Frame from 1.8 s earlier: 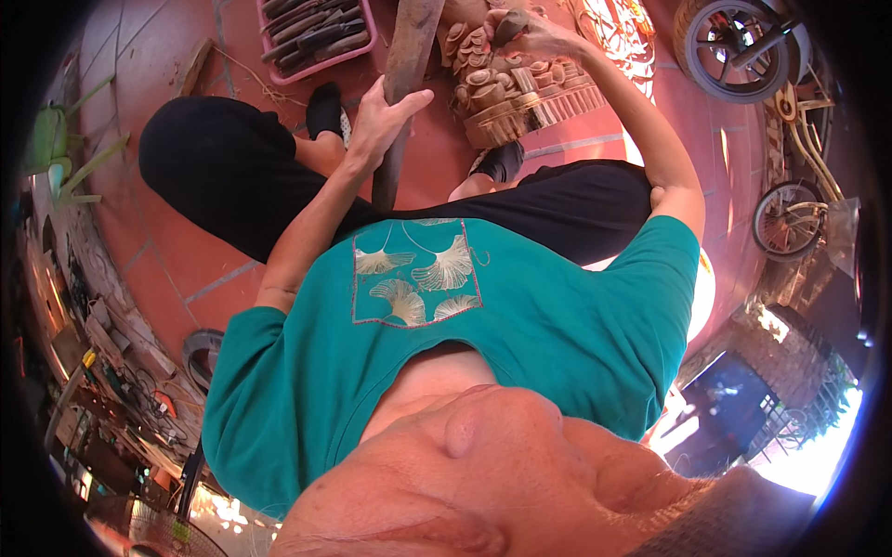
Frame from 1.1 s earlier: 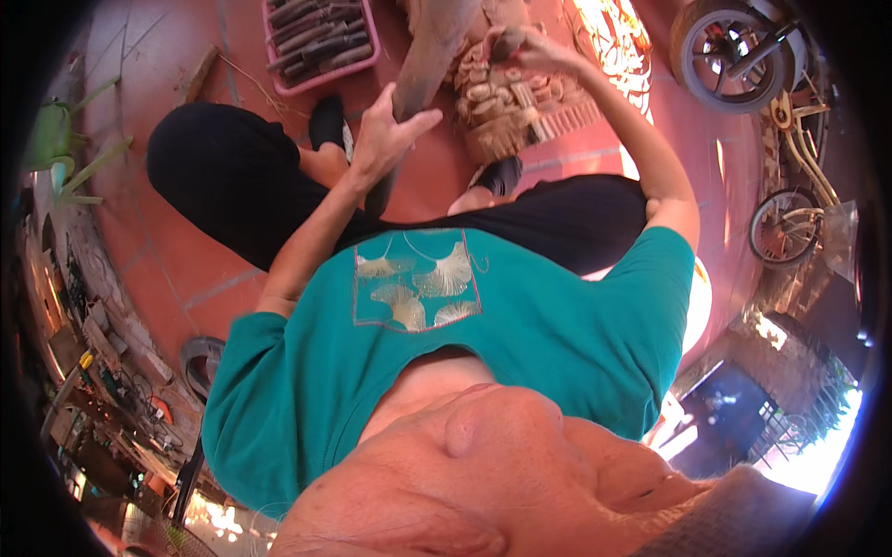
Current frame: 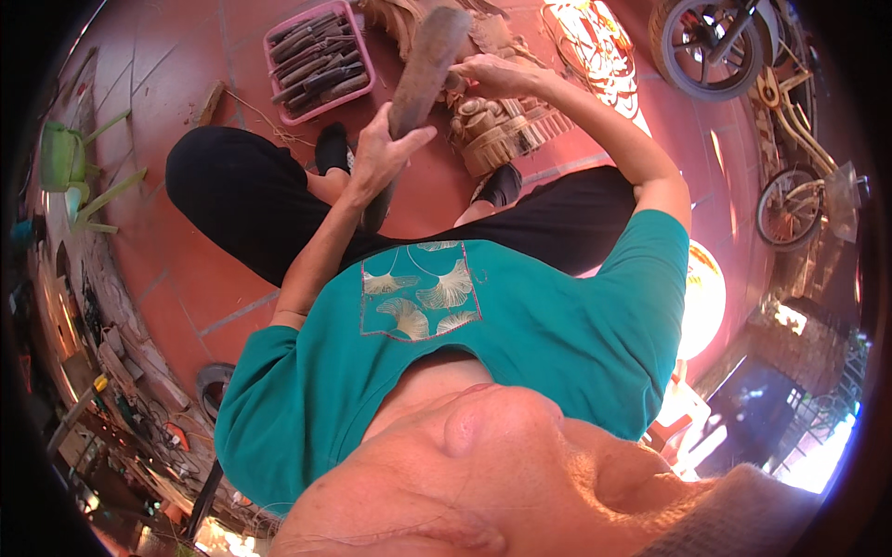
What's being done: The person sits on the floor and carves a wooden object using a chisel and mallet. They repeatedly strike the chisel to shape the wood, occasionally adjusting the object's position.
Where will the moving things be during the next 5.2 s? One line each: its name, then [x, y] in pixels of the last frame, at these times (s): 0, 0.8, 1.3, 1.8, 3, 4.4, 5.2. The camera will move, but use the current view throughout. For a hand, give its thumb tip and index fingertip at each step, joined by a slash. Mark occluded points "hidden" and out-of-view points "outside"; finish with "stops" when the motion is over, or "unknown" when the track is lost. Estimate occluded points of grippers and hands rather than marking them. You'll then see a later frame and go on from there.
long wooden mallet: [408, 109] [405, 106] [413, 112] [401, 103] [408, 121] [376, 122] [377, 128]
wood-handled carving chisel: [454, 84] [460, 75] [459, 81] [447, 78] [449, 92] [423, 86] [428, 97]
left hand: [432, 131]/[413, 117] [427, 130]/[408, 117] [433, 137]/[409, 118] [423, 127]/[401, 113] [427, 143]/[406, 128] [399, 138]/[387, 134] [402, 143]/[387, 138]
right hand: [465, 94]/[446, 85] [464, 98]/[463, 81] [462, 96]/[462, 81] [448, 97]/[438, 77] [449, 105]/[433, 84] [434, 98]/[421, 79] [440, 107]/[422, 89]

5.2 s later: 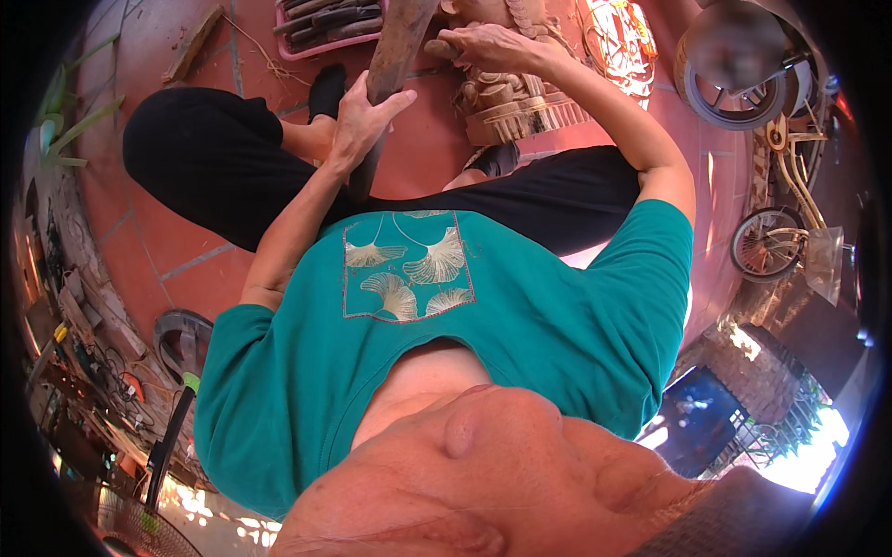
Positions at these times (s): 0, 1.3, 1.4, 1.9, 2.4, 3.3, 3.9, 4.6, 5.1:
long wooden mallet: [387, 72] [394, 66] [395, 65] [392, 66] [396, 70] [390, 76] [428, 83] [440, 80] [438, 77]
wood-handled carving chisel: [445, 50] [447, 38] [445, 29] [442, 39] [443, 40] [524, 14] [574, 40] [550, 40] [555, 44]
left hand: [413, 93]/[395, 85] [421, 81]/[406, 76] [420, 80]/[405, 76] [418, 81]/[405, 78] [421, 86]/[407, 82] [413, 74]/[399, 80] [453, 86]/[434, 90] [464, 87]/[449, 89] [462, 85]/[445, 88]
right hand: [455, 62]/[440, 40] [454, 52]/[444, 26] [450, 44]/[443, 17] [453, 54]/[441, 30] [451, 54]/[439, 29] outside [588, 14]/[602, 23] [550, 40]/[555, 35] [554, 38]/[561, 35]

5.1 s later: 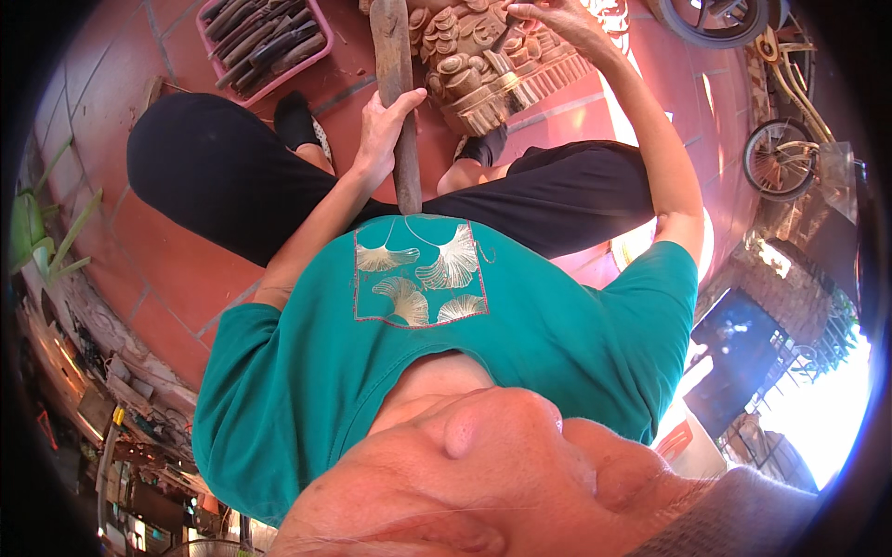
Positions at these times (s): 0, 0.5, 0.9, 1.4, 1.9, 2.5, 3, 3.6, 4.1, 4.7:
long wooden mallet: [397, 88] [396, 89] [397, 88] [396, 86] [395, 83] [392, 49] [398, 35] [402, 35] [412, 35] [414, 39]
wood-handled carving chisel: [513, 15] [513, 22] [503, 19] [488, 18] [485, 10] [479, 5] [484, 3] [470, 7] [473, 12] [495, 8]
left hand: [424, 90]/[409, 96] [422, 92]/[407, 97] [424, 93]/[408, 97] [423, 93]/[407, 98] [424, 93]/[409, 92] [432, 67]/[409, 43] [436, 54]/[413, 32] [439, 51]/[409, 31] [436, 66]/[403, 47] [451, 63]/[417, 40]
right hand: [510, 10]/[516, 3] [516, 11]/[520, 4] [507, 16]/outside [494, 18]/[490, 8] [477, 18]/[492, 9] [475, 19]/outside [474, 5]/outside [464, 16]/[474, 3] [460, 27]/[470, 7] [483, 19]/[499, 13]

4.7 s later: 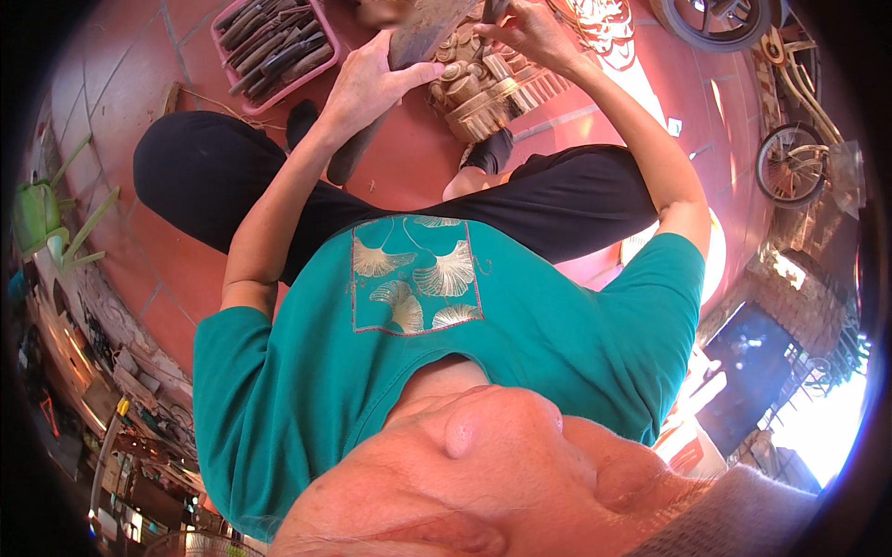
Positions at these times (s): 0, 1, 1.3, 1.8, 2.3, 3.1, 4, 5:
long wooden mallet: [410, 46] [424, 48] [433, 52] [422, 48] [426, 49] [425, 52] stops
wood-handled carving chisel: [492, 15] [495, 28] [505, 32] [518, 25] [504, 33] [510, 29] [507, 43] [496, 51]
left hand: [444, 68]/[415, 47] [453, 76]/[421, 37] [453, 80]/[421, 44] [449, 74]/[417, 36] [462, 72]/[428, 31] [451, 78]/[416, 44] [458, 83]/[429, 39] [455, 84]/[426, 39]
right hand: [480, 26]/[496, 20] [476, 38]/[483, 25] [478, 44]/[484, 34] [504, 38]/[516, 39] [492, 45]/[490, 34] [493, 45]/[497, 36] [486, 56]/[496, 48] [482, 69]/[484, 55]

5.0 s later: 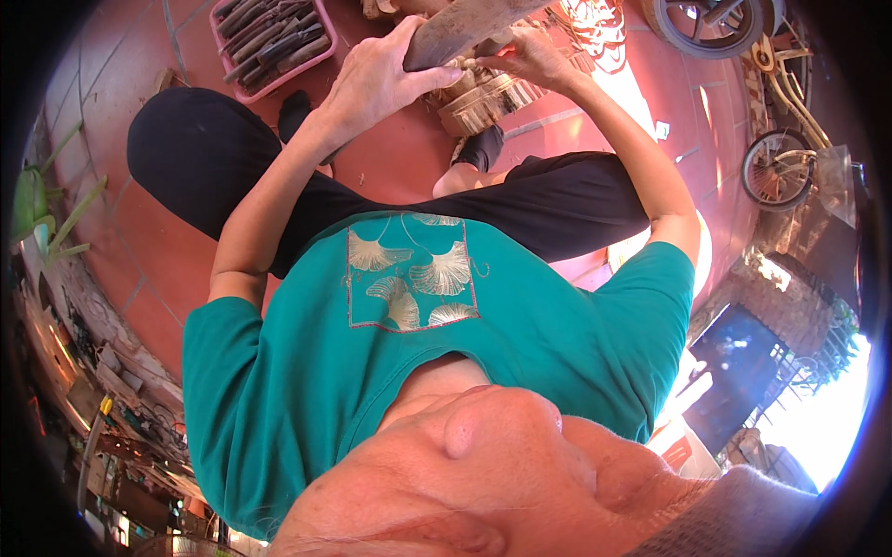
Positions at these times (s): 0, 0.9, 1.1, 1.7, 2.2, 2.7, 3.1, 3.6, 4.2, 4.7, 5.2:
long wooden mallet: [428, 46] [423, 48] [430, 52] [439, 60] [443, 64] [428, 53] [423, 51] [434, 62] [424, 56] [427, 59] [438, 61]
wood-handled carving chisel: [492, 46] [509, 39] [507, 46] [507, 56] [504, 51] [500, 45] [492, 50] [493, 61] [505, 40] [508, 46] hidden
left hand: [454, 73]/[427, 30] [447, 76]/[416, 33] [451, 82]/[423, 39] [459, 90]/[435, 43] [451, 92]/[426, 51] [447, 83]/[422, 36] [445, 81]/[419, 34] [448, 92]/[422, 57] [443, 84]/[417, 47] [446, 88]/[420, 47] [451, 92]/[430, 51]

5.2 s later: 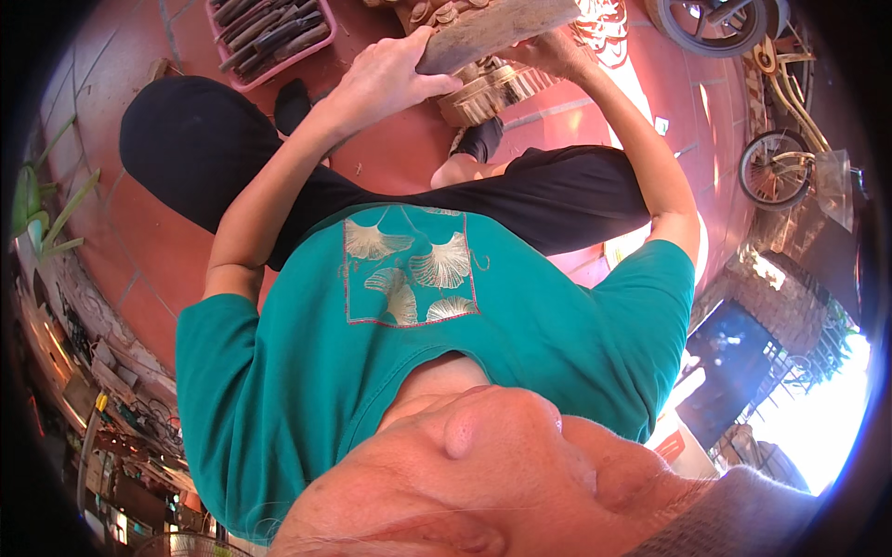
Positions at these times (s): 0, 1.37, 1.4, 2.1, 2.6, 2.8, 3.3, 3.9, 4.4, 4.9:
wood-handled carving chisel: hidden [496, 52] [495, 50] [485, 50] [476, 51] [481, 56] [505, 38] [516, 39] [516, 41] [503, 42]
right hand: [496, 53]/[491, 28] [480, 56]/[491, 51] [479, 55]/[491, 49] [470, 61]/[483, 52] [468, 62]/[480, 53] [471, 63]/[480, 52] [485, 48]/[475, 20] [491, 48]/[503, 46] [490, 49]/[495, 42] [482, 50]/[484, 37]

